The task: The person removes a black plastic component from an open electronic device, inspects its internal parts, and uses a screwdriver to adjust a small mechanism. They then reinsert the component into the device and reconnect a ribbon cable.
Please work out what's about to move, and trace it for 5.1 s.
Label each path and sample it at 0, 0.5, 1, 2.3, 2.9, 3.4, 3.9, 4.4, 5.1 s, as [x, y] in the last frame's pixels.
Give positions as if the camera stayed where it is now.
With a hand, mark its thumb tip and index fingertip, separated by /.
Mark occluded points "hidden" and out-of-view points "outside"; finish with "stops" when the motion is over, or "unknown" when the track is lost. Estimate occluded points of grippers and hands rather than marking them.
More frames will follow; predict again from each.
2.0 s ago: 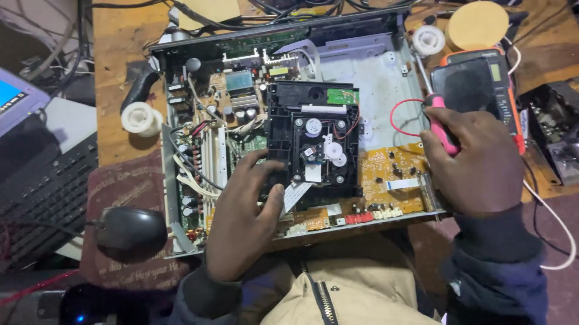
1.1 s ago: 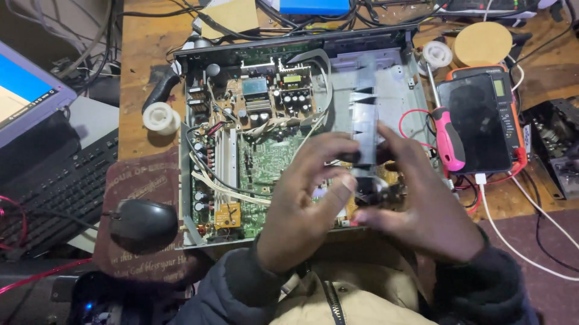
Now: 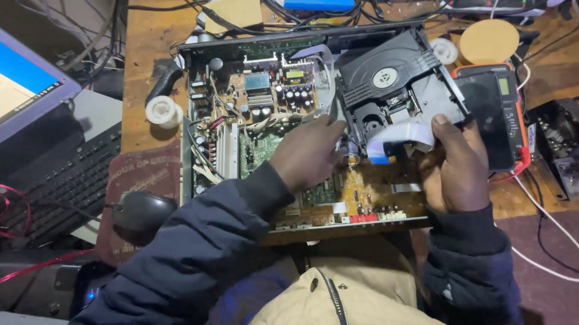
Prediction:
black disc drive mechanism: [401, 96] [375, 97] [370, 94] [370, 87] stops
white ribbon cable with blue tip: [398, 135] [399, 115] [382, 177] [372, 160] [374, 163] [376, 159] [371, 154] [374, 148] [376, 147]
bunch of grey ribbon cable and white wires: [330, 95] [319, 114] [316, 89] [312, 80] [313, 80] [313, 80] [314, 80] [317, 80] [318, 55]
left hand: [343, 155]/[344, 140] [280, 168]/[282, 174] [303, 129]/[320, 130] [290, 120]/[301, 104] [289, 121]/[301, 105] [289, 122]/[302, 104] [289, 122]/[303, 104] [288, 121]/[303, 102] [345, 133]/[369, 108]
right hand: [437, 119]/[447, 93] [421, 124]/[434, 94] [381, 136]/[408, 97] [371, 135]/[372, 105] [378, 128]/[376, 105] [377, 124]/[378, 106] [371, 128]/[368, 102] [405, 125]/[387, 101] [400, 134]/[382, 132]

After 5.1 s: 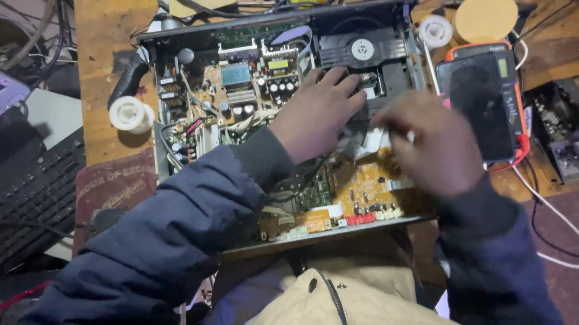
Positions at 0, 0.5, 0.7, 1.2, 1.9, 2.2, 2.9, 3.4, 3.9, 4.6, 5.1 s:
black disc drive mechanism: [366, 72] [367, 63] [366, 64] [367, 58] [367, 58] [367, 60] [366, 64] [375, 51] [388, 53] [344, 127] [351, 125]
white ribbon cable with blue tip: [373, 142] [395, 137] [401, 135] [400, 137] [393, 137] [388, 137] [386, 136] [398, 106] [406, 89] [380, 91] [385, 102]
left hand: [339, 127]/[363, 98] [349, 116]/[365, 89] [345, 115]/[363, 94] [351, 114]/[363, 81] [354, 113]/[359, 79] [351, 118]/[358, 92] [337, 124]/[350, 106] [354, 67]/[351, 53] [360, 142]/[380, 59] [346, 76]/[342, 59] [330, 110]/[331, 63]
right hand: [398, 127]/[379, 126] [417, 169]/[400, 173] [425, 176]/[397, 166] [413, 152]/[391, 118] [388, 162]/[382, 141] [404, 172]/[389, 163] [397, 134]/[390, 125] [395, 122]/[405, 123] [404, 87]/[400, 82] [352, 96]/[350, 62] [370, 92]/[361, 69]

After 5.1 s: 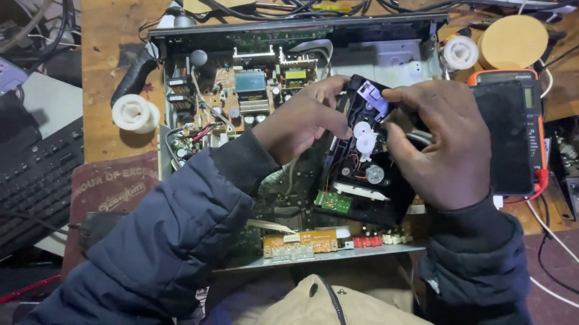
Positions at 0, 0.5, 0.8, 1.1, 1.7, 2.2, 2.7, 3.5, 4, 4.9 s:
white ribbon cable with blue tip: [412, 134] [411, 136] [398, 128] [399, 130] [398, 125] [393, 128] stops
left hand: [351, 135]/[352, 81] [351, 124]/[371, 95] [347, 112]/[364, 94] [346, 114]/[367, 66] [345, 111]/[363, 71] [342, 112]/[359, 75] [342, 116]/[360, 75] [344, 108]/[363, 80] [345, 111]/[363, 86] [343, 120]/[360, 83]
right hand: [395, 121]/[390, 96] [405, 132]/[390, 105] [390, 132]/[389, 102] [391, 130]/[384, 110] [398, 128]/[390, 104] [380, 133]/[379, 105] [389, 135]/[380, 113] [389, 142]/[369, 107] [390, 142]/[369, 113] [392, 143]/[376, 117]

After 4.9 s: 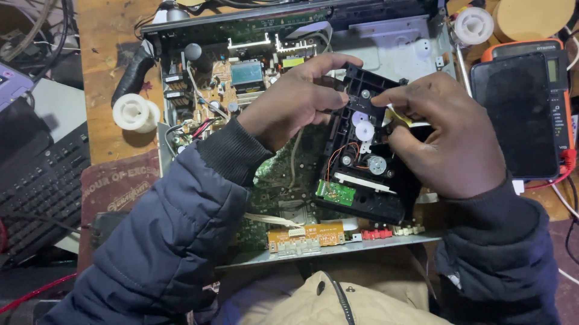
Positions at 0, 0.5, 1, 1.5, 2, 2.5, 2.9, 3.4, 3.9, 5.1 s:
white ribbon cable with blue tip: [398, 116] [395, 109] [414, 110] [416, 99] [415, 104] [415, 103] [413, 103] [415, 104] [415, 106] [412, 110]
left hand: [343, 106]/[361, 65] [350, 118]/[362, 62] [366, 112]/[370, 100] [365, 106]/[367, 99] [360, 111]/[363, 101] [361, 104]/[361, 96] [359, 114]/[360, 101] [361, 111]/[362, 100] [353, 116]/[360, 100] [361, 119]/[362, 105]
right hand: [397, 128]/[379, 101] [408, 115]/[391, 97] [439, 139]/[448, 102] [414, 139]/[423, 119] [416, 131]/[421, 121] [417, 133]/[420, 121] [417, 130]/[419, 120] [418, 130]/[418, 122] [418, 134]/[420, 125] [412, 140]/[417, 131]

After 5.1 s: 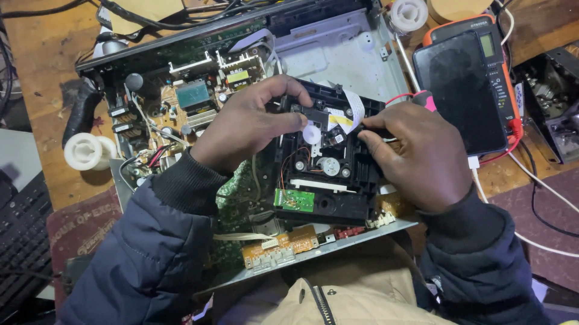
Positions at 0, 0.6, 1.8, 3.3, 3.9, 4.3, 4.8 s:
left hand: [307, 123]/[306, 109] [284, 107]/[297, 100] [280, 108]/[292, 95] [285, 125]/[284, 110] [293, 140]/[287, 117] [292, 140]/[288, 116] [293, 138]/[290, 107]
right hand: [363, 134]/[367, 125] [364, 134]/[366, 123] [364, 135]/[367, 123] [362, 137]/[364, 124] [370, 140]/[368, 120] [366, 141]/[372, 128] [386, 132]/[382, 119]

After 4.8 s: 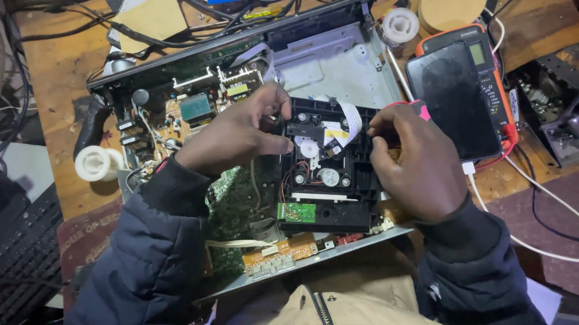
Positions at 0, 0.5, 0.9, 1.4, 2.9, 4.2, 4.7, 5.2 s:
blue-handled soldering iron: hidden hidden hidden hidden hidden outside [573, 124] [503, 113]
white ribbon cable with blue tip: [352, 116] [348, 118] [346, 116] [345, 115] [346, 123] [350, 121] [350, 120] [339, 125]
left hand: [289, 148]/[285, 119] [286, 151]/[282, 122] [289, 149]/[282, 128] [289, 147]/[284, 125] [283, 140]/[279, 131] [283, 135]/[278, 129] [281, 135]/[279, 128] [277, 134]/[277, 124]
right hand: [380, 141]/[375, 128] [373, 142]/[367, 127] [356, 148]/[349, 123] [352, 149]/[337, 126] [370, 135]/[364, 114] outside unknown

